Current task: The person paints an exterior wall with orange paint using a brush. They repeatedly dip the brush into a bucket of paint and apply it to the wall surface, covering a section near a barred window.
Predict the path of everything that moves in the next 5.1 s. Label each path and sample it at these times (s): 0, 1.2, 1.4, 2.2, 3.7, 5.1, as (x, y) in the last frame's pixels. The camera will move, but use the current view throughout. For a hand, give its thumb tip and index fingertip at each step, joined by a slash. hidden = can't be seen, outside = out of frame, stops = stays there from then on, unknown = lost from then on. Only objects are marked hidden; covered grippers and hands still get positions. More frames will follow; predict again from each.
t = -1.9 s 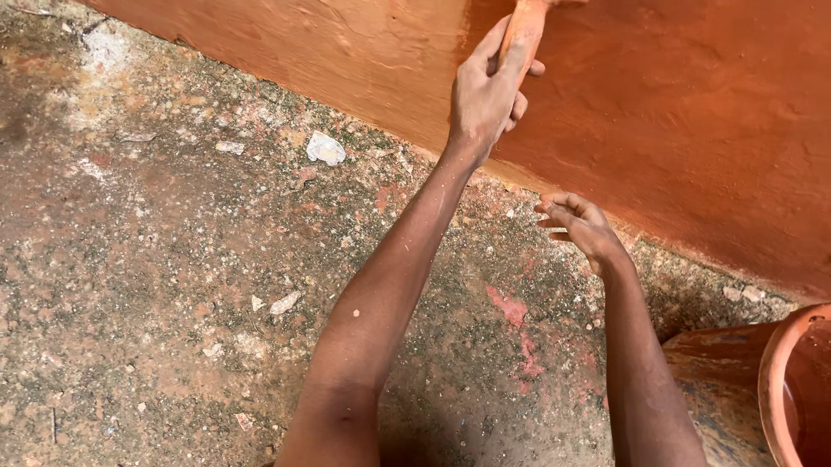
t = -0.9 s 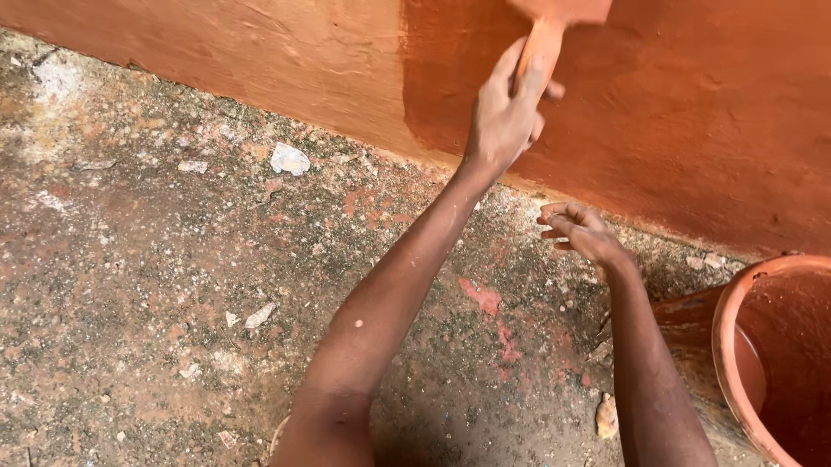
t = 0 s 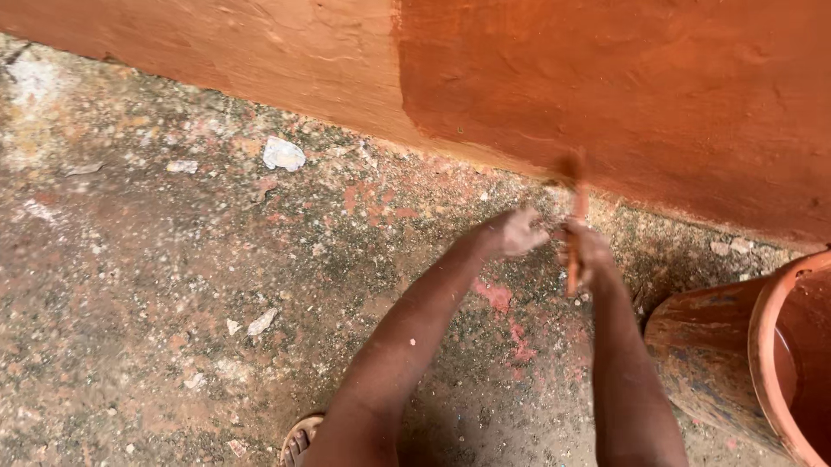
wide orange paintbrush: (576, 214) (605, 218) (533, 207) (454, 181) (446, 173) (626, 192)
left hand: (545, 239)/(538, 229) (442, 159)/(446, 163) (462, 164)/(458, 166) (430, 169)/(418, 154) (400, 163)/(388, 160) (477, 157)/(465, 154)
right hand: (568, 216)/(555, 228) (567, 221)/(577, 221) (533, 232)/(540, 217) (446, 215)/(465, 180) (433, 204)/(457, 178) (602, 188)/(610, 191)

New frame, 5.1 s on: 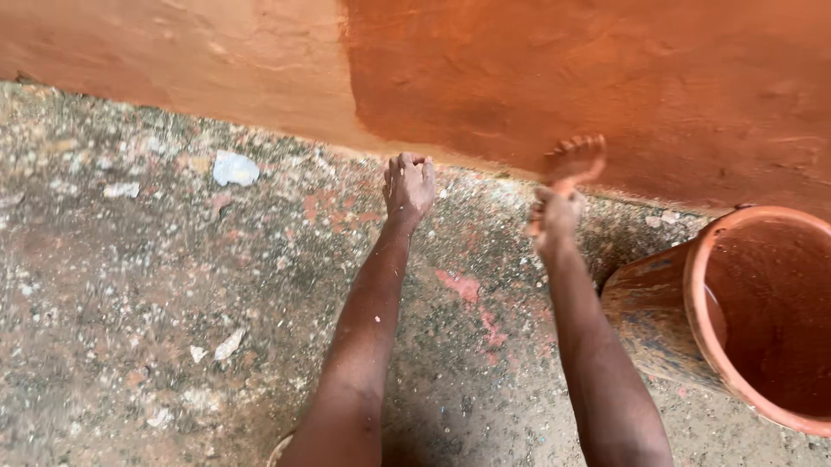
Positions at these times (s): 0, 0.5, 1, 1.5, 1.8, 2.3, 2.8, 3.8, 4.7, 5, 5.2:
wide orange paintbrush: (567, 179) (634, 196) (589, 120) (572, 89) (641, 165) (606, 84) (648, 130) (717, 67) (628, 191) (797, 52) (740, 42)
left hand: (431, 157)/(419, 155) (484, 146)/(471, 144) (497, 136)/(485, 131) (477, 122)/(468, 117) (489, 125)/(479, 115) (512, 135)/(499, 130) (508, 121)/(491, 124) (542, 108)/(547, 123) (561, 138)/(569, 150) (555, 129)/(564, 141) (530, 121)/(542, 130)
right hand: (547, 177)/(554, 179) (614, 178)/(612, 172) (572, 163)/(595, 125) (563, 147)/(583, 93) (623, 176)/(643, 162) (596, 144)/(612, 101) (623, 144)/(651, 120) (700, 113)/(721, 81) (630, 193)/(622, 190) (777, 105)/(775, 89) (719, 97)/(703, 91)

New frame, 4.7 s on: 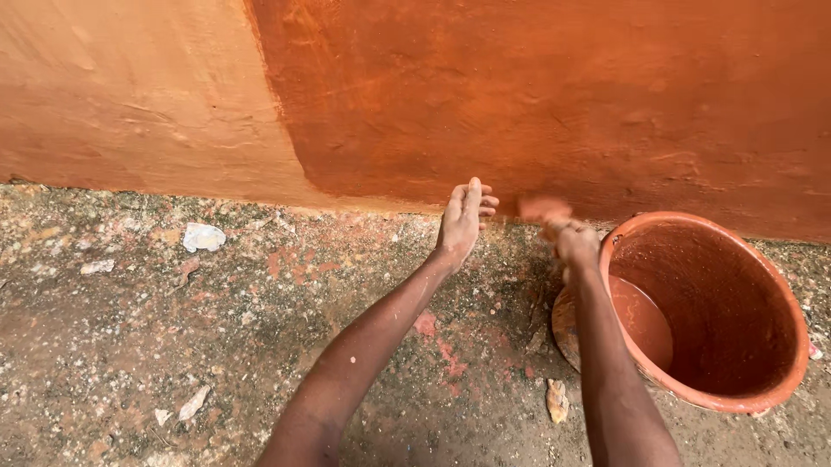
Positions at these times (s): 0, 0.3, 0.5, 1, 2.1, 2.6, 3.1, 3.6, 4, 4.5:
wide orange paintbrush: (549, 218) (615, 94) (574, 91) (493, 190) (581, 87) (478, 195) (492, 161) (505, 118) (471, 209) (546, 77)
left hand: (475, 179)/(489, 188) (468, 172)/(482, 181) (446, 168)/(462, 175) (397, 152)/(412, 159) (408, 158)/(419, 169) (407, 158)/(419, 169) (413, 160)/(422, 172) (403, 164)/(411, 174) (421, 170)/(421, 186) (406, 170)/(407, 186)
right hand: (552, 219)/(545, 217) (616, 133)/(610, 122) (572, 132)/(562, 130) (497, 198)/(491, 201) (590, 126)/(578, 122) (491, 205)/(482, 204) (506, 165)/(492, 167) (519, 151)/(507, 152) (485, 210)/(472, 216) (563, 118)/(541, 120)

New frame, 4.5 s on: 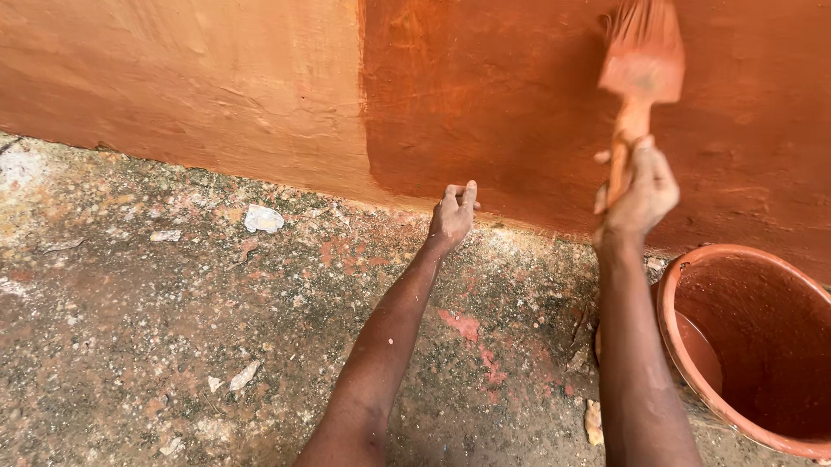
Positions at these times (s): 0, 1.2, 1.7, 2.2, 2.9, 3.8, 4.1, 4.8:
wide orange paintbrush: (638, 100) (624, 203) (693, 148) (589, 229) (634, 142) (639, 120) (555, 250) (576, 150)
left hand: (474, 176)/(470, 192) (545, 202)/(538, 202) (533, 198)/(524, 200) (509, 188)/(502, 191) (503, 180)/(498, 182) (495, 183)/(487, 187) (501, 183)/(492, 186) (491, 183)/(482, 189)
right hand: (650, 142)/(626, 142) (638, 216)/(627, 227) (706, 179)/(689, 184) (599, 237)/(589, 241) (641, 173)/(630, 174) (638, 164)/(631, 174) (562, 254)/(568, 259) (591, 164)/(568, 183)

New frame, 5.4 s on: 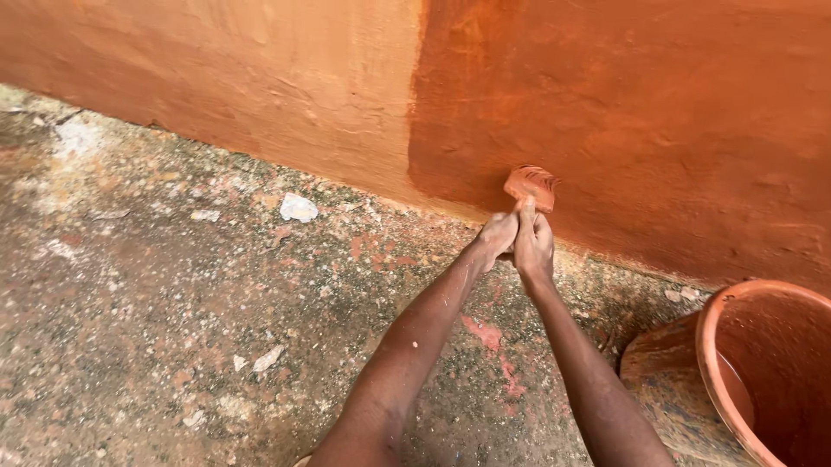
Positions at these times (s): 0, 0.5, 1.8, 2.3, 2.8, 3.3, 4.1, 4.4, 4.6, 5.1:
wide orange paintbrush: (528, 198) (486, 145) (431, 90) (431, 25) (436, 43) (461, 169) (472, 164) (455, 37) (516, 152) (474, 52)
left hand: (526, 191)/(537, 229) (483, 141)/(502, 169) (433, 96)/(446, 109) (416, 102)/(421, 39) (415, 99)/(436, 52) (448, 153)/(444, 156) (465, 184)/(479, 172) (423, 133)/(461, 86) (480, 203)/(504, 195) (461, 131)/(488, 105)
right hand: (530, 200)/(514, 224) (536, 165)/(513, 196) (501, 177)/(497, 194) (484, 169)/(479, 182) (488, 164)/(483, 177) (495, 164)/(490, 177) (499, 166)/(495, 182) (517, 177)/(513, 189) (535, 170)/(531, 180) (541, 178)/(536, 189)

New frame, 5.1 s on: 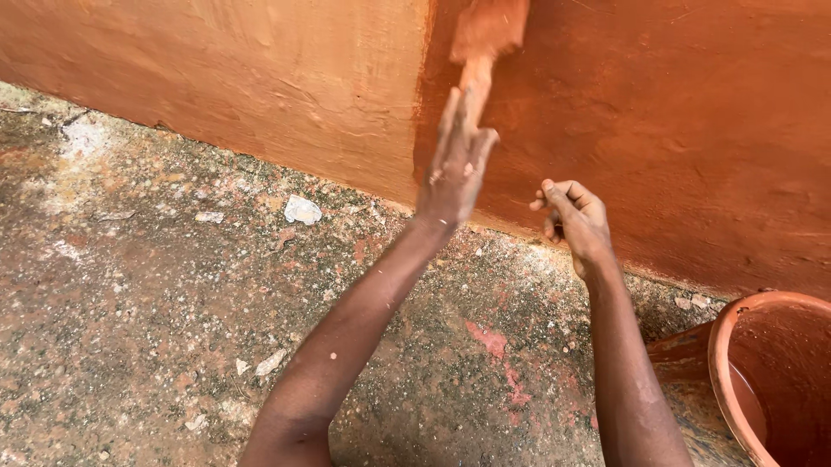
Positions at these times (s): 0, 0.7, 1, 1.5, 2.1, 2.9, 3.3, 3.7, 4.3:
wide orange paintbrush: (482, 57) (662, 172) (632, 185) (689, 214) (706, 226) (707, 215) (692, 209) (760, 205) (714, 253)
left hand: (469, 137)/(497, 111) (555, 223)/(553, 168) (547, 210)/(545, 163) (557, 219)/(559, 181) (582, 240)/(588, 204) (632, 225)/(623, 189) (680, 246)/(683, 200) (683, 216)/(675, 170) (683, 216)/(672, 176)
right hand: (550, 185)/(544, 196) (647, 204)/(649, 189) (604, 221)/(647, 198) (646, 242)/(686, 223) (680, 274)/(708, 240) (716, 263)/(722, 238) (679, 251)/(695, 224) (736, 252)/(746, 231) (748, 309)/(751, 276)

